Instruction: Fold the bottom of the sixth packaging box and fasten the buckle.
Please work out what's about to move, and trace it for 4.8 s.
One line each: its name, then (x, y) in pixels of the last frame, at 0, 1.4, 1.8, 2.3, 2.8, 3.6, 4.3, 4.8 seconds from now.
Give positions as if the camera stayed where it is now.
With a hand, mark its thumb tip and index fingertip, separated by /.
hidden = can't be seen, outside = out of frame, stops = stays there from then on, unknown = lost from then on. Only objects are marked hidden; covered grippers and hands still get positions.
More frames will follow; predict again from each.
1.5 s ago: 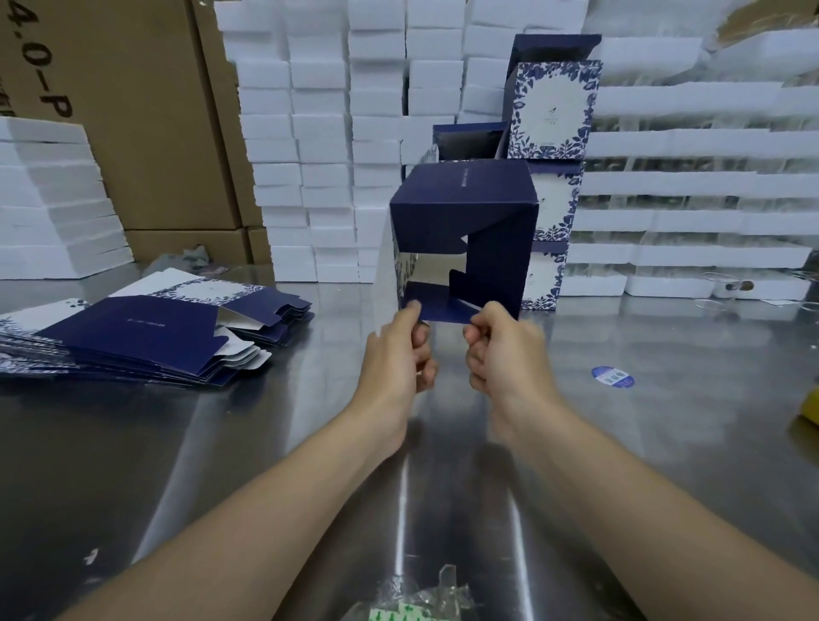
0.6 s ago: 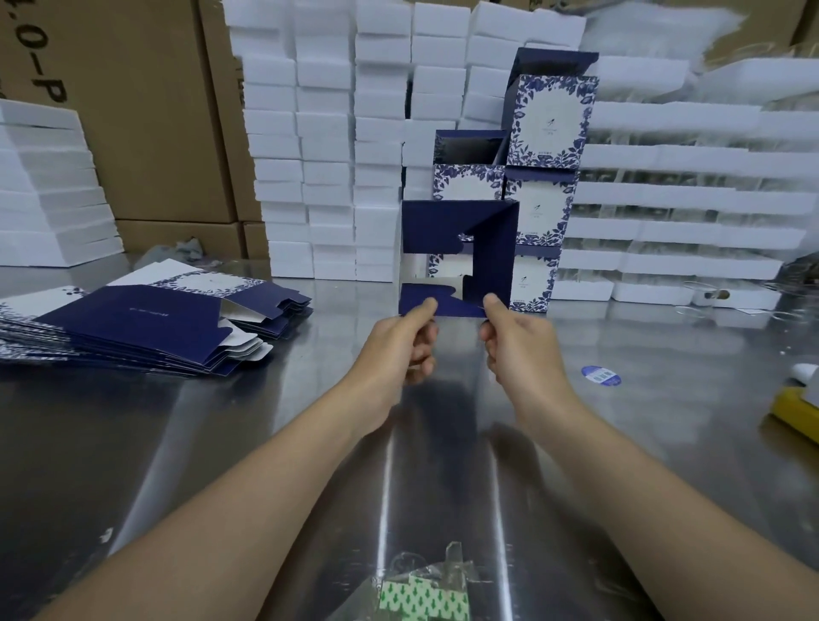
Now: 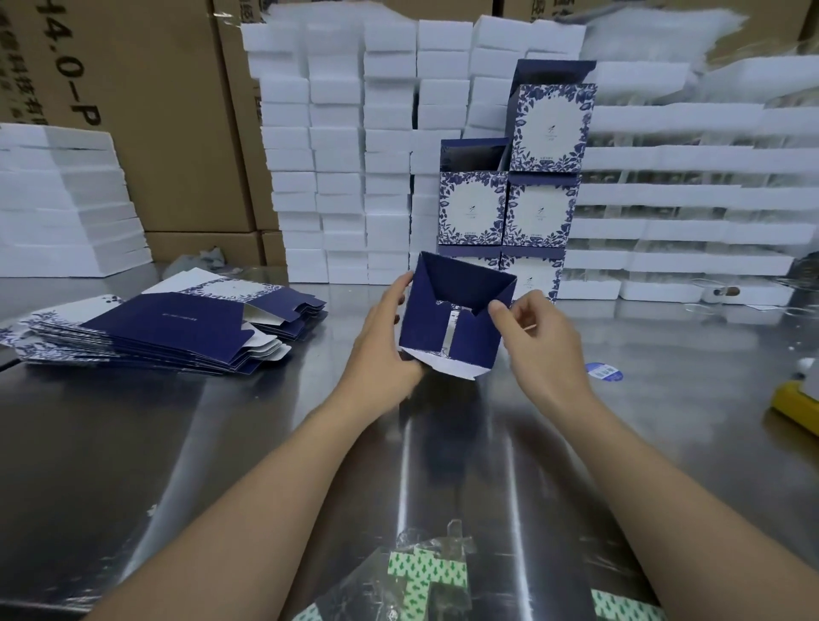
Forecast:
navy and white floral packaging box: (456, 314) (443, 304) (437, 306) (446, 301) (444, 288) (455, 275) (457, 266) (437, 276)
left hand: (442, 345)/(414, 269) (450, 354)/(407, 276) (427, 322)/(380, 272) (433, 323)/(404, 291) (419, 325)/(395, 290) (417, 325)/(422, 342) (414, 325)/(412, 342) (426, 326)/(419, 348)
right hand: (496, 301)/(513, 329) (442, 352)/(485, 275) (460, 327)/(490, 290) (465, 328)/(484, 313) (453, 327)/(462, 334) (479, 327)/(482, 343) (485, 328)/(488, 341) (464, 329)/(470, 345)

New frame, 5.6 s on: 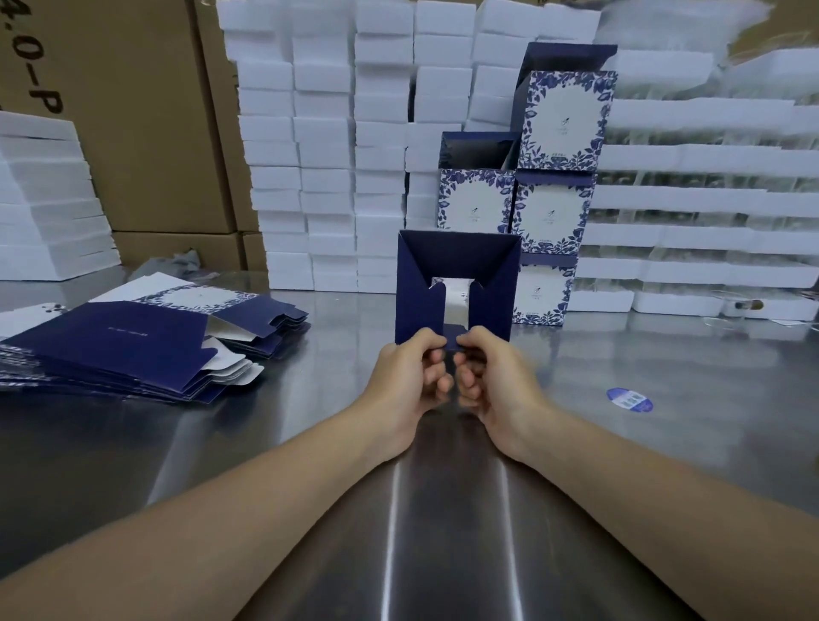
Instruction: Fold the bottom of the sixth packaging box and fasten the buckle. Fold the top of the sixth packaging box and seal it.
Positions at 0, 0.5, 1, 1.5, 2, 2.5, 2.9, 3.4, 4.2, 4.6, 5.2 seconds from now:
navy and white floral packaging box: (457, 289) (452, 291) (455, 291) (465, 295) (444, 307) (439, 332) (444, 335) (443, 337) (441, 331) (441, 318) (434, 327)
left hand: (444, 342)/(436, 363) (434, 350)/(422, 371) (422, 349)/(418, 375) (427, 355)/(426, 351) (403, 321)/(399, 299) (421, 311)/(396, 316) (422, 307)/(404, 312) (405, 307)/(402, 320) (425, 338)/(427, 325) (363, 280)/(402, 288) (413, 290)/(378, 259)
right hand: (456, 343)/(462, 363) (459, 350)/(478, 373) (465, 352)/(484, 376) (464, 331)/(477, 315) (466, 327)/(480, 305) (465, 312)/(474, 317) (473, 310)/(478, 323) (473, 310)/(480, 326) (461, 331)/(480, 321) (501, 296)/(469, 293) (464, 346)/(478, 300)

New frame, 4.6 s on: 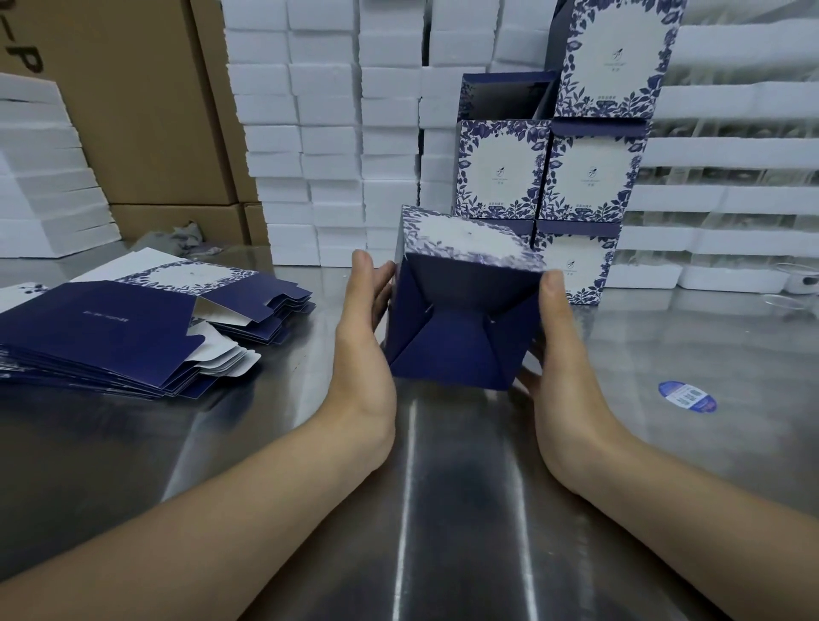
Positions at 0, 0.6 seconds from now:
left hand: (367, 254)/(415, 264) (429, 266)/(385, 227)
right hand: (544, 274)/(500, 269) (492, 335)/(510, 278)

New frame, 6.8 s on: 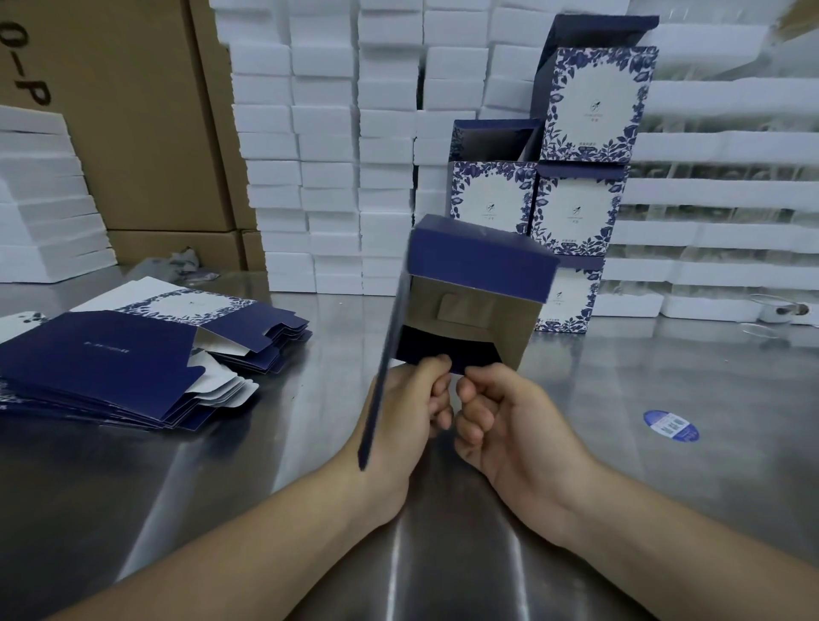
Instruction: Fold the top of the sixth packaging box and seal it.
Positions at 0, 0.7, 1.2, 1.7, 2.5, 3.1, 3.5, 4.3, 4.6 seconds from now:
navy and white floral packaging box: (471, 297) (439, 299) (442, 290) (400, 298) (474, 322) (488, 272) (468, 276) (463, 295) (450, 293)
left hand: (443, 346)/(468, 417) (386, 350)/(390, 388) (414, 341)/(410, 389) (417, 361)/(397, 389) (409, 343)/(391, 379) (492, 355)/(415, 274) (461, 334)/(405, 299) (467, 354)/(476, 410) (455, 358)/(448, 399)
right hand: (461, 371)/(468, 399) (457, 372)/(463, 402) (459, 367)/(453, 403) (523, 338)/(507, 335) (507, 298)/(529, 324) (493, 305)/(479, 346) (470, 326)/(492, 373) (460, 364)/(463, 404) (472, 362)/(486, 394)

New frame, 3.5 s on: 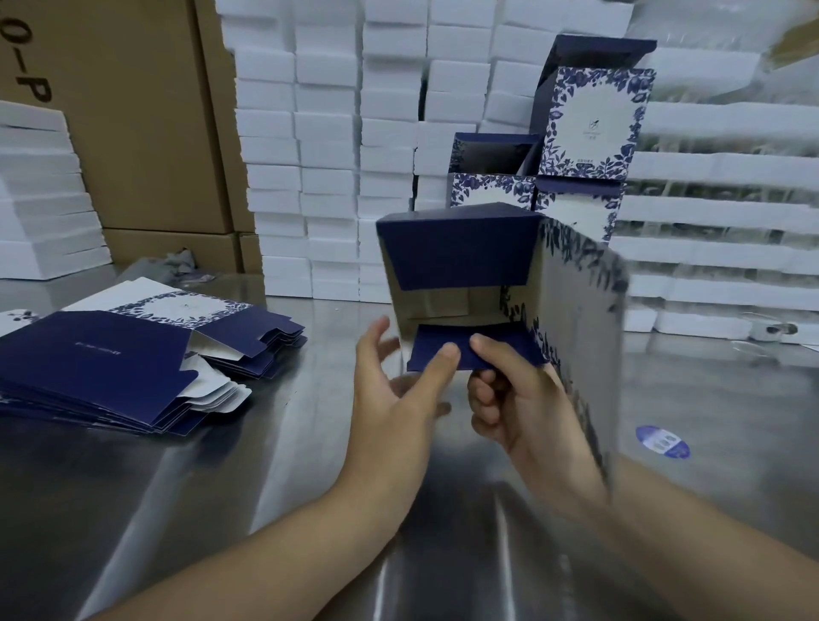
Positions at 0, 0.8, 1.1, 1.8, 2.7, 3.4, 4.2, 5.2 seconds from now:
navy and white floral packaging box: (466, 288) (461, 307) (447, 304) (463, 307) (427, 309) (463, 331) (457, 369) (457, 381)
left hand: (458, 346)/(402, 309) (463, 366)/(471, 423) (450, 369)/(443, 411) (449, 367)/(435, 420) (425, 362)/(436, 410) (385, 317)/(416, 298) (406, 316)/(432, 311) (455, 351)/(455, 335)
right hand: (466, 338)/(487, 386) (456, 375)/(457, 416) (467, 373)/(481, 406) (504, 370)/(506, 403) (458, 375)/(466, 422) (493, 354)/(501, 316) (500, 338)/(487, 319) (478, 348)/(474, 339)

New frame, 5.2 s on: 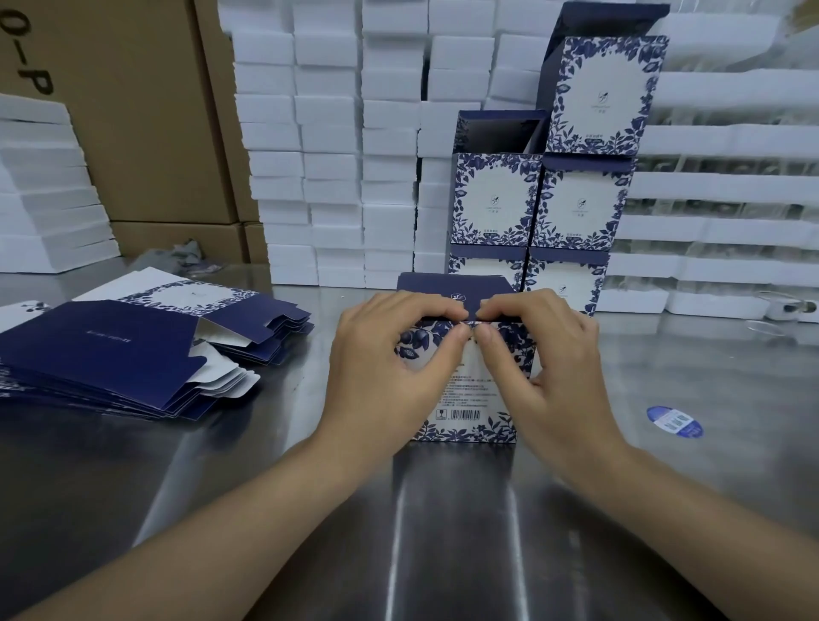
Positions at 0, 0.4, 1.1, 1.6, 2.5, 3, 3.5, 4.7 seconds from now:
navy and white floral packaging box: (463, 361) (457, 359) (458, 351) (456, 346) (461, 335) (457, 339) (457, 337) (447, 343)
left hand: (460, 331)/(460, 316) (448, 323)/(451, 313) (419, 324)/(419, 296) (414, 296)/(423, 297) (435, 331)/(439, 297) (450, 333)/(454, 331) (446, 329)/(448, 337) (395, 309)/(389, 268)
right hand: (484, 328)/(480, 319) (489, 325)/(485, 319) (500, 323)/(505, 305) (515, 304)/(502, 300) (490, 338)/(493, 301) (476, 341)/(475, 336) (482, 334)/(480, 338) (517, 345)/(488, 294)

